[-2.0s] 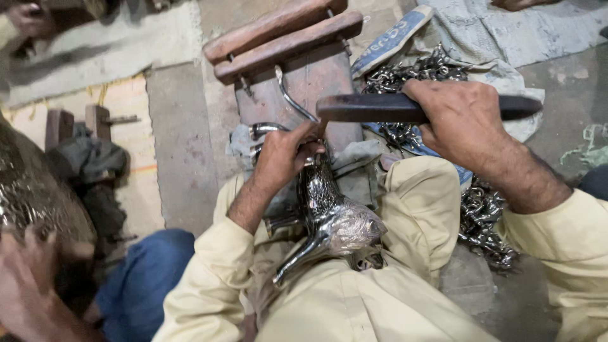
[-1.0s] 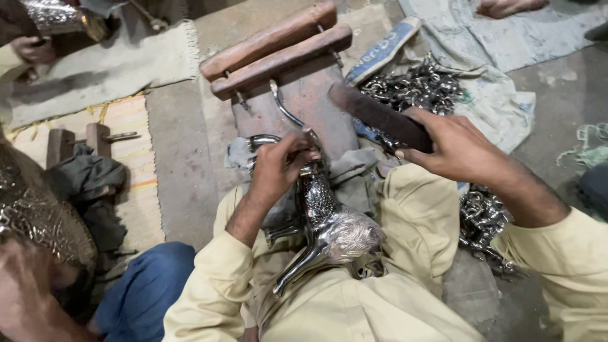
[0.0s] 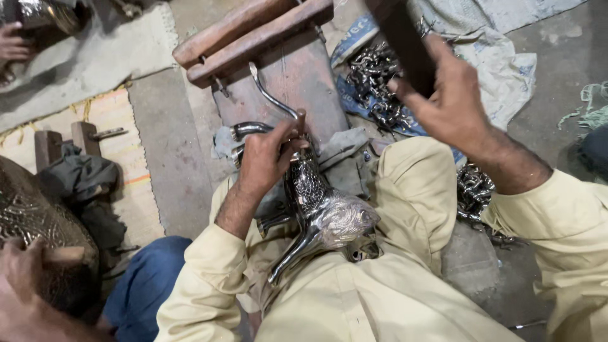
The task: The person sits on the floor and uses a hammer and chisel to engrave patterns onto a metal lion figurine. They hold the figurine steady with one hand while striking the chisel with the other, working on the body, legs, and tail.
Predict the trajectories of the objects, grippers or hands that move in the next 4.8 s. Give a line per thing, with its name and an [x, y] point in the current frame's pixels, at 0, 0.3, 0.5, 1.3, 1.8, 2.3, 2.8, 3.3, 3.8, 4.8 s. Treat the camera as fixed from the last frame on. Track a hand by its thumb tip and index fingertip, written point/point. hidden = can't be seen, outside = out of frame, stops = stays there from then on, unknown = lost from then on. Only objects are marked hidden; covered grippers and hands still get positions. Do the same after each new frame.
flat dark wooden mallet: [416, 59] [400, 96] [404, 101] [402, 89] [406, 112] [398, 106] [398, 120] [406, 106] [397, 114] [398, 119]
thin chisel: [301, 126] [300, 131] [300, 129] [306, 133] [306, 130] [312, 129] [314, 137] [316, 124] [317, 123] [321, 127]
left hand: [304, 145]/[299, 122] [303, 146]/[296, 125] [299, 143]/[295, 124] [306, 145]/[304, 128] [306, 144]/[303, 127] [310, 145]/[305, 130] [304, 152]/[305, 138] [314, 144]/[307, 129] stops
right hand: [399, 87]/[412, 66] [410, 105]/[402, 80] [411, 115]/[399, 90] [405, 103]/[403, 80] [411, 125]/[402, 99] [411, 116]/[402, 95] [403, 130]/[401, 109] [392, 127]/[399, 107] [399, 131]/[400, 107] [405, 130]/[398, 109]

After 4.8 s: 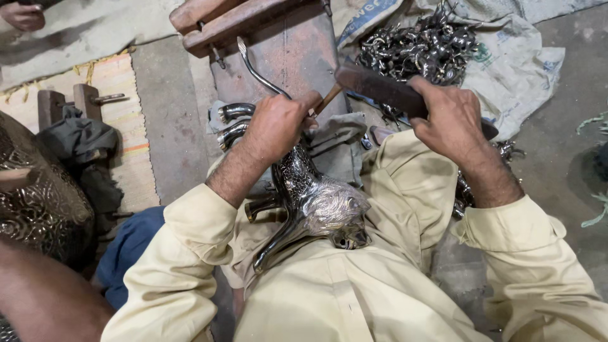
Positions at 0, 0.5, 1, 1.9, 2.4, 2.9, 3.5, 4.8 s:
flat dark wooden mallet: [410, 99] [404, 101] [422, 78] [406, 104] [413, 85] [408, 105] [406, 163] [405, 178]
thin chisel: [325, 101] [324, 99] [321, 94] [326, 97] [326, 99] [331, 102] [244, 160] [256, 137]
left hand: [315, 119]/[311, 102] [315, 120]/[309, 104] [318, 117]/[312, 94] [318, 117]/[314, 100] [321, 119]/[315, 101] [320, 123]/[317, 105] [261, 171]/[254, 155] [272, 155]/[265, 138]
right hand: [416, 112]/[412, 87] [408, 116]/[406, 96] [403, 106]/[413, 79] [413, 122]/[410, 95] [413, 107]/[414, 83] [408, 118]/[414, 92] [392, 170]/[396, 162] [391, 180]/[388, 174]

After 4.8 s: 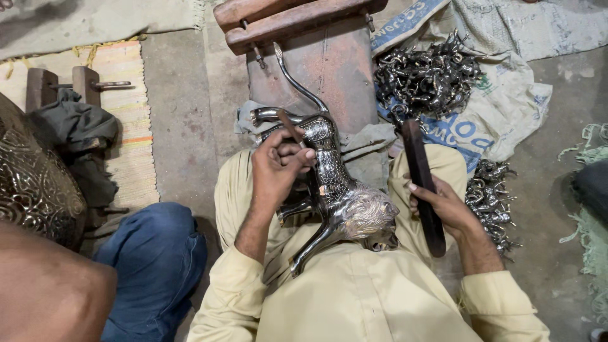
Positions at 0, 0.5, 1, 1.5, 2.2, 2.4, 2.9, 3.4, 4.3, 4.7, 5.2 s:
flat dark wooden mallet: [424, 187] [357, 71] [377, 70] [402, 85] [395, 73] [388, 68] [393, 89] [405, 101] [398, 84] [415, 76] [403, 98]
thin chisel: [295, 133] [290, 135] [301, 127] [321, 131] [315, 131] [311, 126] [321, 126] [330, 131] [327, 123] stops
left hand: [310, 153]/[302, 135] [309, 147]/[297, 139] [315, 149]/[307, 130] [322, 153]/[319, 131] [317, 152]/[317, 134] [317, 148]/[317, 131] [323, 151]/[319, 131] [321, 152]/[329, 134] [325, 148]/[327, 126] [318, 149]/[329, 134] [323, 151]/[326, 131]
right hand: [411, 188]/[406, 182] [360, 88]/[350, 62] [380, 86]/[361, 60] [413, 105]/[404, 76] [399, 90]/[406, 63] [391, 90]/[400, 62] [416, 99]/[400, 78] [425, 104]/[418, 81] [416, 100]/[403, 68] [424, 106]/[424, 79] [419, 109]/[416, 82]

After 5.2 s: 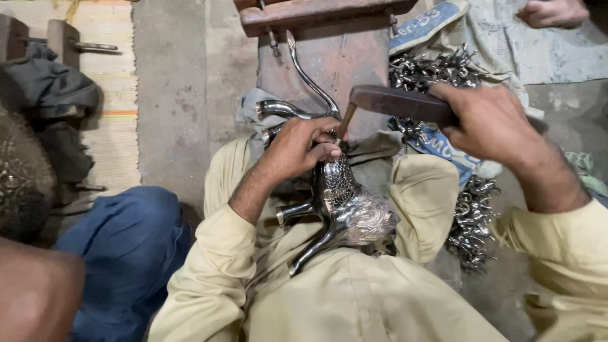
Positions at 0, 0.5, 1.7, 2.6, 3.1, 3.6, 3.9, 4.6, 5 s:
metal lion figurine: [336, 182] [336, 182] [338, 119] [339, 116] [334, 117] stops
flat dark wooden mallet: [439, 110] [434, 197] [439, 144] [365, 208] stops
thin chisel: [345, 123] [283, 190] [314, 157] [415, 157] [399, 119] [425, 159] [421, 153] [394, 123] [394, 119]
left hand: [335, 152]/[340, 133] [298, 205]/[299, 196] [323, 167]/[324, 157] [299, 96]/[273, 70] [282, 109]/[266, 97] [282, 117]/[262, 106] stops
right hand: [434, 121]/[435, 95] [418, 218]/[415, 193] [424, 144]/[424, 144] [410, 151]/[422, 130] [398, 114]/[408, 106] [391, 161]/[396, 146] [390, 154]/[391, 147] [369, 140]/[370, 135] [368, 140]/[368, 134]

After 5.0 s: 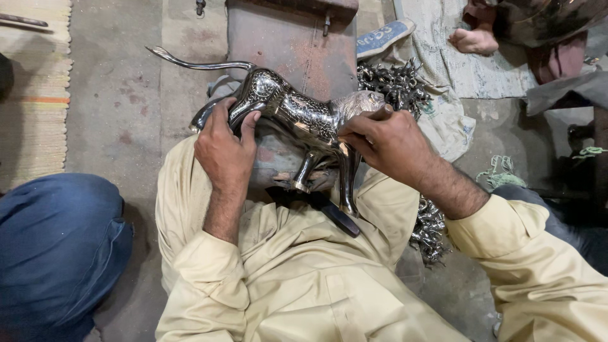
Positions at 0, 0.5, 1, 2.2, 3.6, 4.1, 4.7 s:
metal lion figurine: [310, 116] [307, 115] [307, 117] [301, 113] [297, 114] [296, 115] [314, 108]
thin chisel: [371, 120] [372, 117] [376, 119] [390, 144] [388, 169] [383, 171] [397, 185]
left hand: [256, 111]/[231, 99] [254, 111]/[230, 99] [252, 111]/[229, 100] [247, 110]/[224, 98] [244, 109]/[225, 97] [244, 110]/[222, 96] [296, 142]/[297, 124]
right hand: [345, 139]/[346, 134] [350, 141]/[350, 138] [358, 142]/[356, 140] [362, 151]/[363, 145] [360, 171]/[361, 167] [356, 179]/[357, 176] [382, 190]/[381, 174]

